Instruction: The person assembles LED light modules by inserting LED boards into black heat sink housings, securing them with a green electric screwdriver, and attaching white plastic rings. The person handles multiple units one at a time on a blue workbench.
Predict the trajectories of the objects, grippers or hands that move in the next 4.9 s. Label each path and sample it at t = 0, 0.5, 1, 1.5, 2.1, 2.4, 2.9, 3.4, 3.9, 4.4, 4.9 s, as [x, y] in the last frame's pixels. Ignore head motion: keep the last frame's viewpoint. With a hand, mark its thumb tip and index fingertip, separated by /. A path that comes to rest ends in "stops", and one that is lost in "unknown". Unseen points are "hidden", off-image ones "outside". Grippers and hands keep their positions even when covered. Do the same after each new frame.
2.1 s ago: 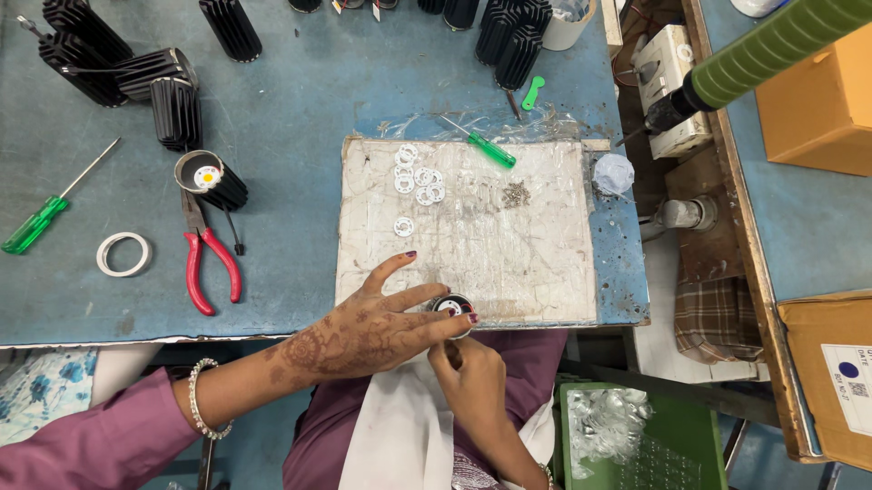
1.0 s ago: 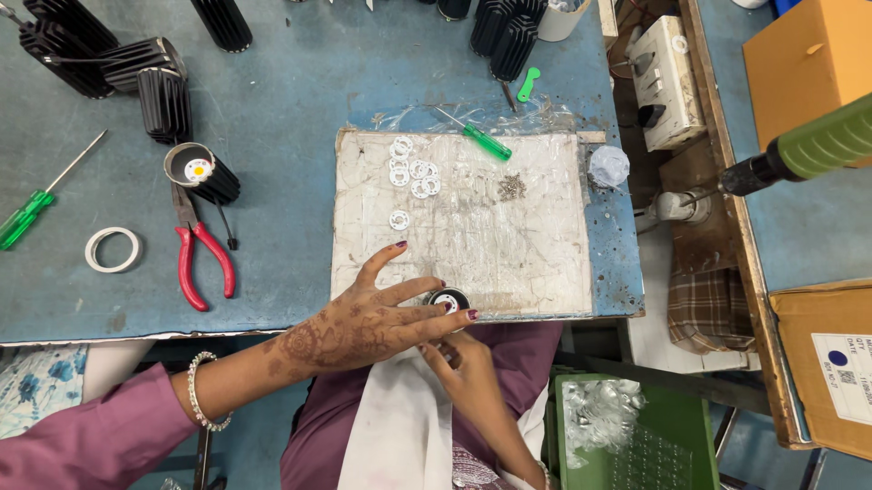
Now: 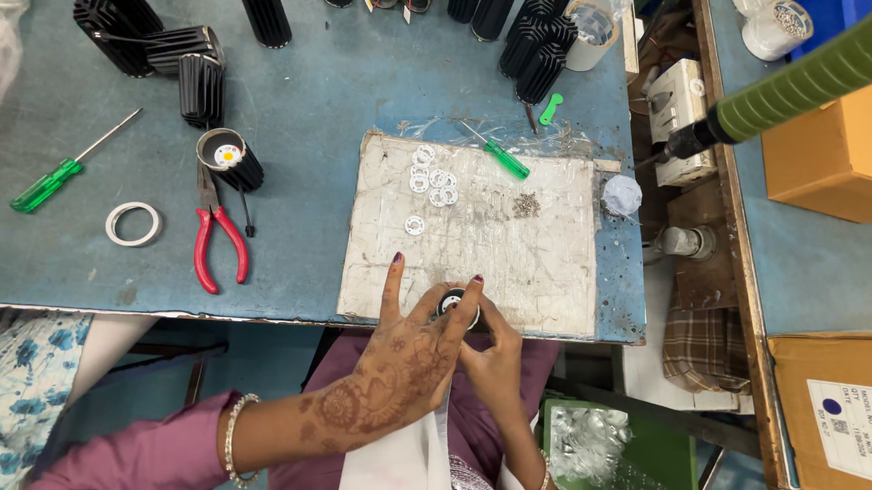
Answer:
green electric screwdriver: [779, 95] [779, 95] [779, 95] [779, 95] [779, 95] [779, 95] [779, 95] [779, 95] [844, 132] [813, 238] [697, 288]
left hand: [448, 358]/[469, 281] [448, 354]/[463, 289] [447, 342]/[470, 297] [446, 335]/[471, 293] [450, 337]/[473, 290] [454, 336]/[477, 288] [453, 337]/[478, 290] [454, 334]/[484, 292] [446, 333]/[487, 281] [437, 337]/[477, 283] [443, 341]/[469, 287]
right hand: [450, 330]/[467, 290] [445, 333]/[462, 290] [542, 222]/[544, 213] [562, 206]/[562, 198] [640, 178]/[637, 172] [655, 220]/[659, 222] [658, 228]/[660, 225] [644, 231]/[643, 216] outside outside/[767, 210] [796, 317]/[597, 261]

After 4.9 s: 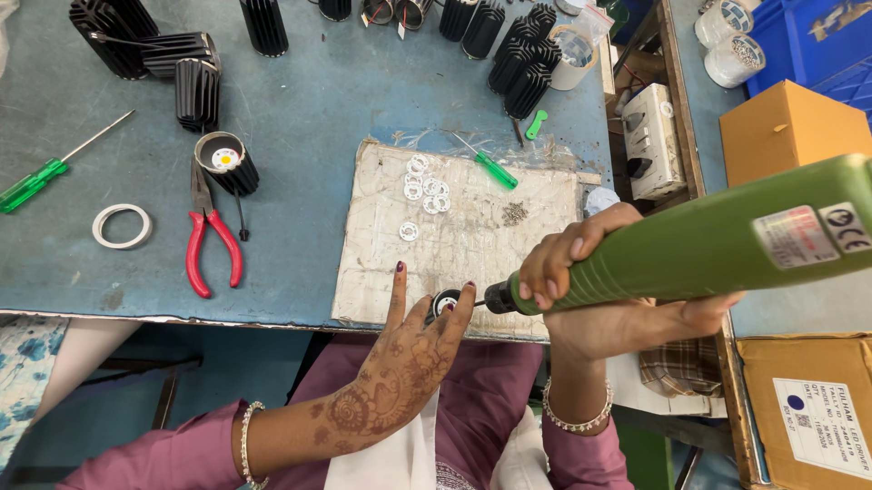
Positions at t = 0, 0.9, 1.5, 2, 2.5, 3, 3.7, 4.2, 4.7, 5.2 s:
black heat sink housing with LED: [446, 304] [446, 303] [447, 304] [448, 304] [448, 304] [449, 302] [443, 279] [469, 284] [469, 287] [467, 280]
green electric screwdriver: [695, 248] hidden hidden hidden hidden hidden [719, 186] [664, 170] [660, 181] [713, 178]
left hand: [436, 344]/[462, 290] [432, 341]/[457, 289] [432, 340]/[452, 283] [435, 340]/[454, 286] [433, 342]/[454, 288] [438, 337]/[456, 285] [442, 304]/[458, 271] [469, 315]/[492, 274] [456, 302]/[499, 247] [478, 310]/[460, 245]
right hand: [764, 306]/[586, 259] [687, 315]/[543, 258] [641, 314]/[510, 258] [648, 325]/[515, 261] [656, 312]/[525, 257] [674, 287]/[541, 248] [736, 229]/[639, 178] [685, 205]/[601, 159] [667, 200]/[590, 159] [729, 199]/[623, 165]

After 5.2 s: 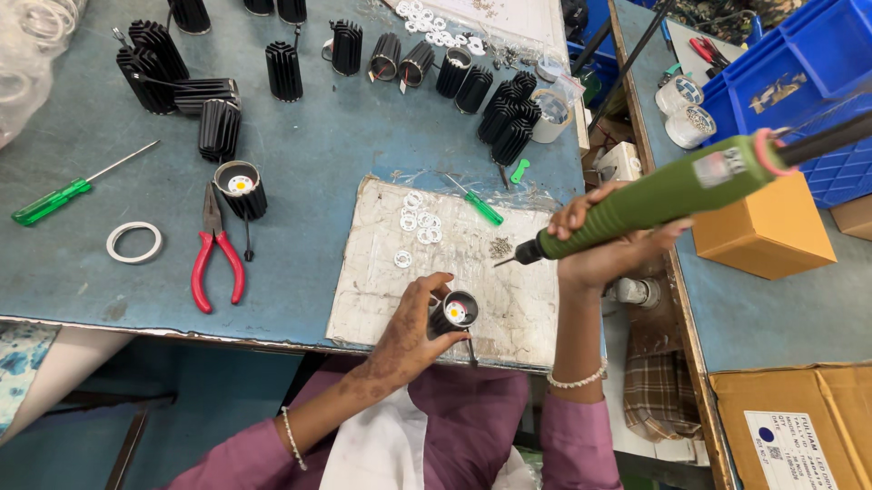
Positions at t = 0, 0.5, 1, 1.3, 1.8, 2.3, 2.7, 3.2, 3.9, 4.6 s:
black heat sink housing with LED: [455, 312] [458, 316] [458, 312] [457, 317] [460, 323] [460, 328] [459, 351] [465, 337] [467, 336] [472, 338]
green electric screwdriver: [654, 199] [714, 235] [707, 247] [700, 260] [688, 272] [682, 282] [673, 317] [673, 315] [679, 327] [669, 332]
left hand: [465, 342]/[449, 277] [490, 345]/[487, 314] [488, 338]/[490, 327] [473, 349]/[476, 296] [447, 352]/[458, 322] [444, 356]/[462, 315] [447, 378]/[451, 329] [443, 366]/[459, 341] [453, 344]/[456, 338] [457, 352]/[451, 346]
right hand: [688, 237]/[597, 207] [783, 292]/[630, 254] [786, 307]/[624, 265] [793, 320]/[627, 271] [769, 332]/[613, 285] [757, 345]/[610, 295] [798, 371]/[632, 311] [802, 373]/[631, 308] [802, 376]/[639, 316] [772, 416]/[610, 331]

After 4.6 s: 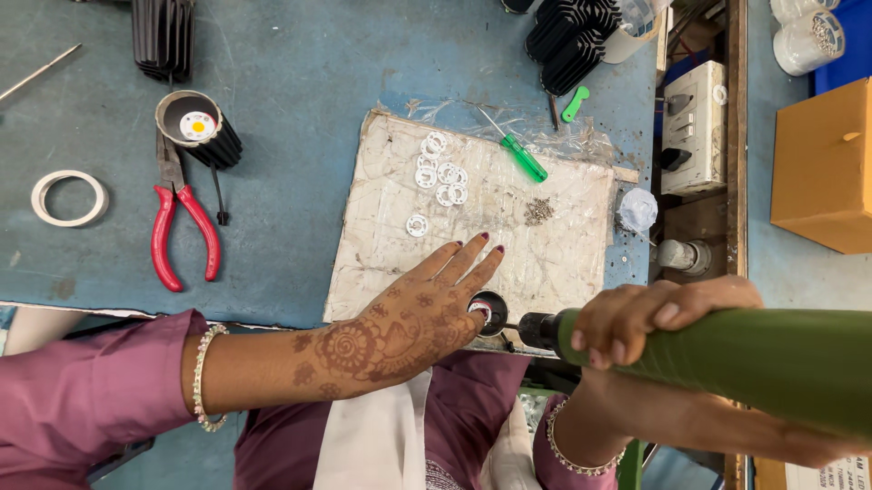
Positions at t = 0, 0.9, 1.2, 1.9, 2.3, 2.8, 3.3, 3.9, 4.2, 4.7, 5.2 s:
green electric screwdriver: [736, 354] [733, 331] [738, 315] [788, 287] [747, 312] [737, 311] [734, 321] [729, 317] [725, 314] [729, 314] [752, 299]
left hand: [467, 328]/[460, 318] [473, 315]/[470, 306] [463, 333]/[478, 309] [466, 329]/[480, 306] [468, 335]/[482, 309] [471, 336]/[484, 311] [471, 339]/[481, 309] [471, 330]/[485, 305] [473, 328]/[484, 305] [474, 328]/[484, 301] [477, 330]/[513, 271]
right hand: [846, 476]/[659, 342] [830, 442]/[624, 318] [861, 421]/[653, 312] outside/[719, 298] [839, 420]/[638, 303] [819, 415]/[631, 304] [803, 418]/[610, 301] [778, 414]/[602, 293] [758, 410]/[602, 283] [758, 413]/[607, 279] [782, 400]/[622, 273]

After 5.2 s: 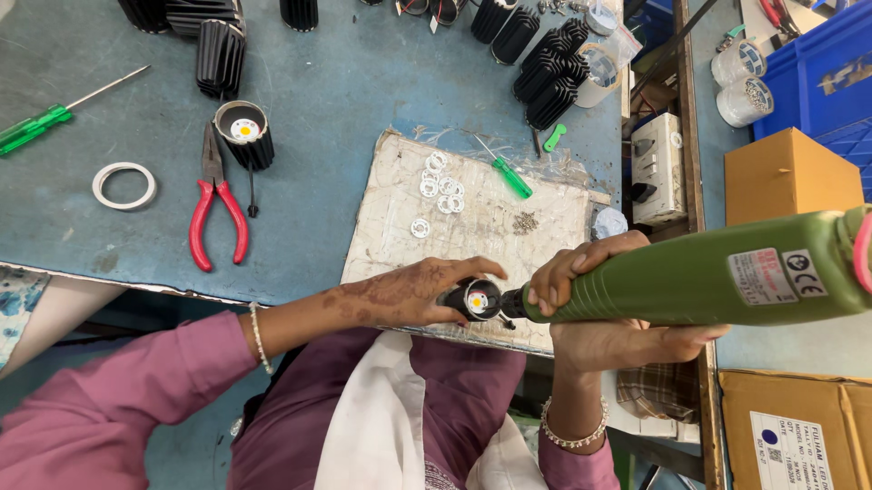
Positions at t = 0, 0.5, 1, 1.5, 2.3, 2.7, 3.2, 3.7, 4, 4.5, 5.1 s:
green electric screwdriver: [695, 278] [696, 287] [695, 300] [704, 301] [697, 282] [696, 284] [691, 257] [678, 238] [676, 237] [669, 233] [662, 237]
left hand: [468, 331]/[500, 277] [469, 343]/[475, 311] [464, 327]/[471, 306] [458, 327]/[468, 306] [457, 328]/[467, 306] [459, 325]/[467, 303] [463, 326]/[467, 307] [463, 321]/[468, 303] [464, 318]/[469, 299] [461, 322]/[469, 302] [472, 318]/[469, 291]
right hand: [721, 354]/[593, 268] [724, 364]/[598, 275] [746, 378]/[595, 290] [755, 375]/[603, 290] [737, 360]/[602, 276] [727, 363]/[598, 281] [723, 334]/[592, 260] [715, 314]/[579, 245] [716, 309]/[577, 243] [709, 305]/[576, 244] [699, 303]/[574, 240]

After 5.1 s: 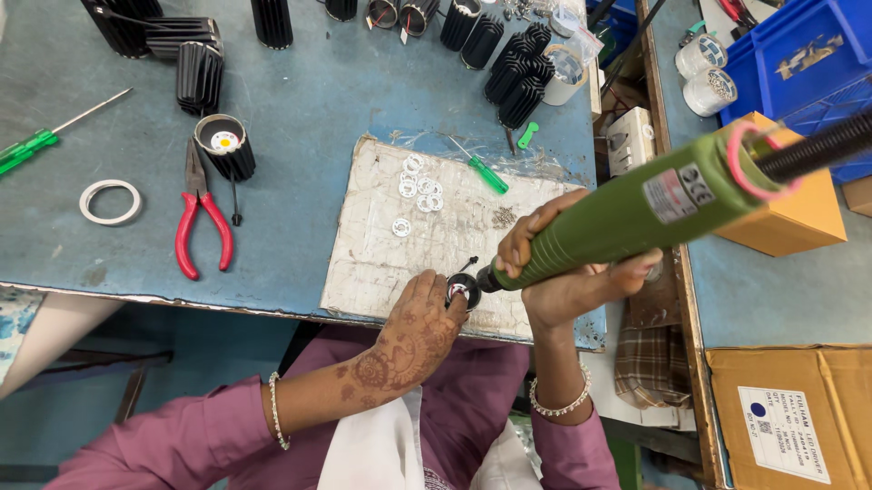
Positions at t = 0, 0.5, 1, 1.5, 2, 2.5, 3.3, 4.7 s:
green electric screwdriver: [627, 218] [595, 194] [595, 200] [619, 215] [609, 214] [591, 200] [625, 235] [619, 215]
right hand: [666, 277]/[546, 229] [645, 251]/[528, 214] [645, 259]/[531, 215] [661, 279]/[536, 235] [650, 274]/[534, 231] [639, 260]/[525, 223] [661, 293]/[541, 242] [659, 272]/[542, 225]

